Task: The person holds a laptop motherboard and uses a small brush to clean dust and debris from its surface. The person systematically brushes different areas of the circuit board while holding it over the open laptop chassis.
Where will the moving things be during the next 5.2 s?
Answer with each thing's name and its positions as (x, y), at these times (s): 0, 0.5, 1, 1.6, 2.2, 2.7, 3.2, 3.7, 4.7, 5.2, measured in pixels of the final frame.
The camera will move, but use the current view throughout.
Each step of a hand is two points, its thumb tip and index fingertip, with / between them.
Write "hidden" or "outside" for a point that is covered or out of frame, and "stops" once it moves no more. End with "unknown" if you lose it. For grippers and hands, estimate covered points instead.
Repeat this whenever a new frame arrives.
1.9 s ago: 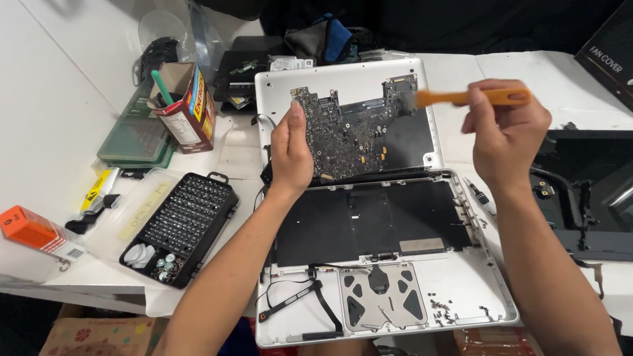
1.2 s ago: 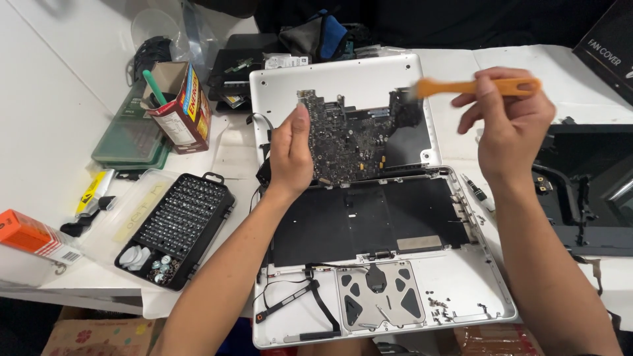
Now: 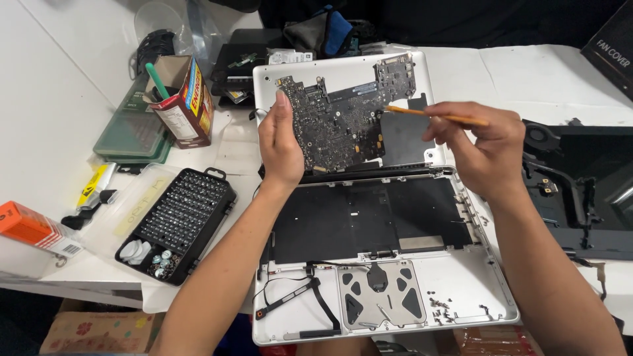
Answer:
black laptop motherboard: (340, 121) (345, 126) (343, 125) (347, 127) (353, 132) (356, 135) (363, 139) (365, 144) stops
small orange brush: (437, 116) (427, 120) (423, 121) (403, 160) (389, 178) (380, 169) (385, 146) (384, 137) (408, 135) (414, 137)
left hand: (280, 99)/(284, 87) (286, 101)/(305, 126) (286, 102)/(296, 87) (289, 108)/(313, 108) (293, 104)/(318, 125) (299, 103)/(327, 123) (304, 112)/(325, 137) (313, 113)/(332, 145) (317, 113)/(320, 153) (318, 112)/(311, 145)
right hand: (437, 114)/(426, 113) (431, 130)/(421, 118) (428, 134)/(418, 121) (399, 166)/(390, 160) (392, 185)/(378, 180) (393, 190)/(371, 169) (404, 166)/(377, 144) (406, 162)/(380, 133) (424, 145)/(402, 134) (431, 141)/(408, 133)

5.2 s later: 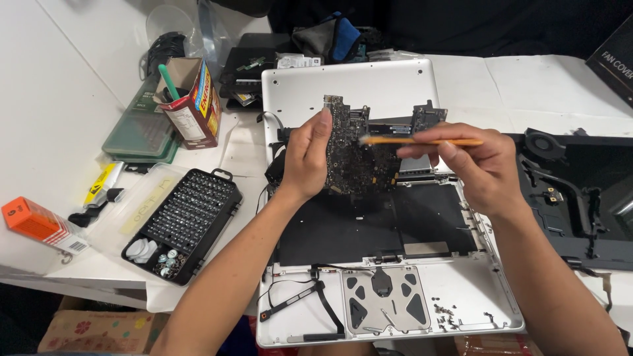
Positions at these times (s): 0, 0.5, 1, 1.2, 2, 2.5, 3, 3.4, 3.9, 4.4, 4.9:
black laptop motherboard: (370, 147) (364, 139) (353, 131) (356, 132) (352, 129) (350, 126) (407, 126) (386, 115) (372, 98) (355, 124) (369, 143)
small orange brush: (421, 141) (426, 135) (449, 115) (452, 101) (471, 92) (489, 85) (439, 102) (423, 98) (450, 103) (470, 93) (381, 148)
left hand: (327, 115)/(319, 148) (313, 109)/(319, 139) (301, 106)/(302, 135) (302, 105)/(303, 134) (296, 108)/(307, 93) (293, 105)/(302, 89) (351, 154)/(360, 143) (355, 141)/(358, 123) (296, 94)/(307, 83) (291, 101)/(290, 95) (323, 115)/(332, 133)
right hand: (438, 145)/(416, 138) (437, 139)/(416, 133) (458, 109)/(441, 110) (462, 108)/(446, 99) (483, 93)/(466, 89) (497, 87)/(483, 77) (487, 82)/(446, 103) (475, 110)/(453, 101) (447, 120)/(446, 101) (467, 101)/(462, 91) (391, 180)/(376, 149)

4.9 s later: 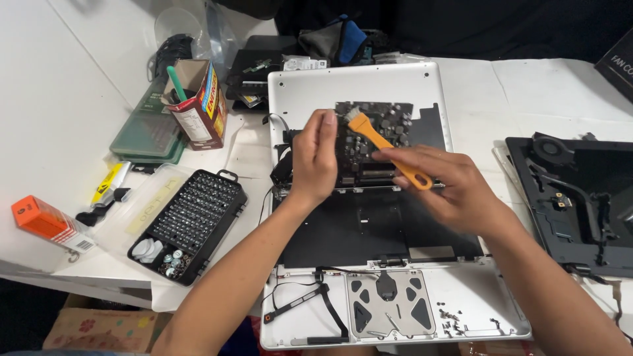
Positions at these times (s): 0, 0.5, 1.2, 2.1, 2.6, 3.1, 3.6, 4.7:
black laptop motherboard: (376, 144) (375, 142) (379, 145) (363, 134) (356, 129) (354, 126) (342, 115) (333, 110)
small orange brush: (388, 149) (381, 188) (390, 149) (412, 151) (421, 136) (426, 140) (435, 139) (428, 132)
left hand: (330, 116)/(339, 134) (325, 114)/(330, 138) (338, 122)/(346, 135) (313, 111)/(323, 126) (303, 108)/(314, 128) (296, 105)/(306, 129) (282, 100)/(297, 119) (271, 98)/(290, 109)
right hand: (398, 182)/(384, 151) (390, 206)/(368, 195) (401, 183)/(383, 155) (411, 169)/(405, 150) (420, 156)/(418, 140) (420, 157)/(418, 143) (429, 145)/(427, 139) (425, 142)/(421, 134)

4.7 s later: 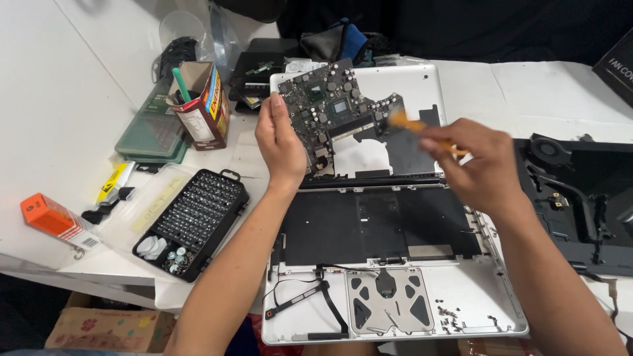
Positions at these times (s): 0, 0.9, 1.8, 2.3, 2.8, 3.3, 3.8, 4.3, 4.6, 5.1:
black laptop motherboard: (333, 112) (356, 131) (380, 146) (381, 147) (377, 142) (377, 143) (368, 139) (353, 125) (345, 118) (343, 116)
small orange brush: (427, 134) (415, 147) (394, 185) (391, 193) (382, 199) (391, 189) (415, 169) (438, 151) (438, 147) (450, 145)
left hand: (273, 100)/(291, 111) (299, 107)/(316, 124) (334, 121)/(352, 137) (334, 123)/(350, 137) (317, 119)/(336, 134) (320, 117)/(338, 134) (316, 114)/(324, 137) (297, 108)/(309, 129) (283, 104)/(296, 128) (280, 102)/(299, 116)
right hand: (424, 144)/(420, 136) (413, 156)/(405, 154) (388, 195)/(379, 190) (389, 206)/(378, 202) (379, 212)/(367, 211) (388, 202)/(380, 202) (420, 178)/(416, 182) (433, 152)/(437, 159) (433, 148)/(435, 153) (447, 134)/(447, 149)

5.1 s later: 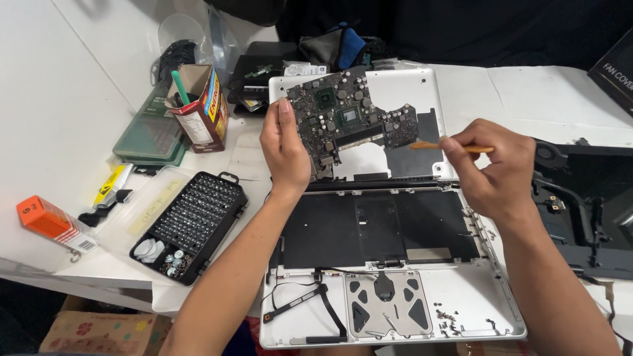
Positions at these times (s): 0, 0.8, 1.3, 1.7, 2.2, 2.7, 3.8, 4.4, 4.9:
black laptop motherboard: (343, 119) (359, 135) (359, 134) (362, 135) (365, 141) (368, 146) (372, 151) stops
small orange brush: (449, 147) (449, 144) (411, 150) (396, 156) (393, 163) (393, 169) (397, 149) (388, 166) (402, 159)
left hand: (280, 105)/(299, 118) (308, 111)/(317, 131) (305, 112)/(323, 125) (306, 114)/(325, 125) (313, 116)/(331, 130) (320, 118)/(338, 132) (326, 123)/(343, 136) stops
right hand: (446, 137)/(446, 151) (445, 135)/(446, 145) (407, 158)/(402, 155) (396, 171)/(386, 160) (398, 181)/(384, 169) (398, 182)/(381, 170) (406, 166)/(396, 152) (393, 184)/(383, 172) (407, 171)/(399, 163)

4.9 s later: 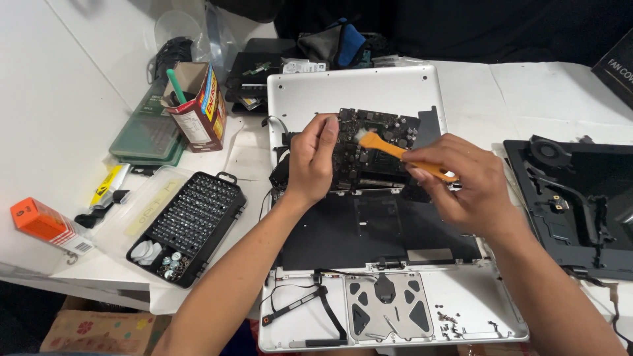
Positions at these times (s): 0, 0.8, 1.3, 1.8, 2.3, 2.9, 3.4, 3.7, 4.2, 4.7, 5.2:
small orange brush: (405, 156) (438, 138) (422, 145) (398, 166) (392, 156) (378, 182) (380, 190) (379, 191) (383, 178) (389, 167) (416, 152)
left hand: (328, 122)/(346, 134) (322, 116)/(329, 135) (317, 114)/(325, 136) (320, 115)/(330, 131) (325, 118)/(343, 130) (325, 117)/(343, 130) (322, 116)/(339, 131) (317, 113)/(334, 129) (323, 118)/(344, 128) (329, 124)/(350, 131) (322, 117)/(325, 142)
right hand: (411, 169)/(403, 160) (438, 144)/(436, 140) (424, 157)/(426, 149) (401, 179)/(395, 165) (397, 174)/(390, 162) (384, 196)/(373, 190) (384, 205)/(373, 199) (384, 203)/(372, 197) (388, 194)/(376, 184) (392, 182)/(383, 172) (420, 164)/(416, 156)

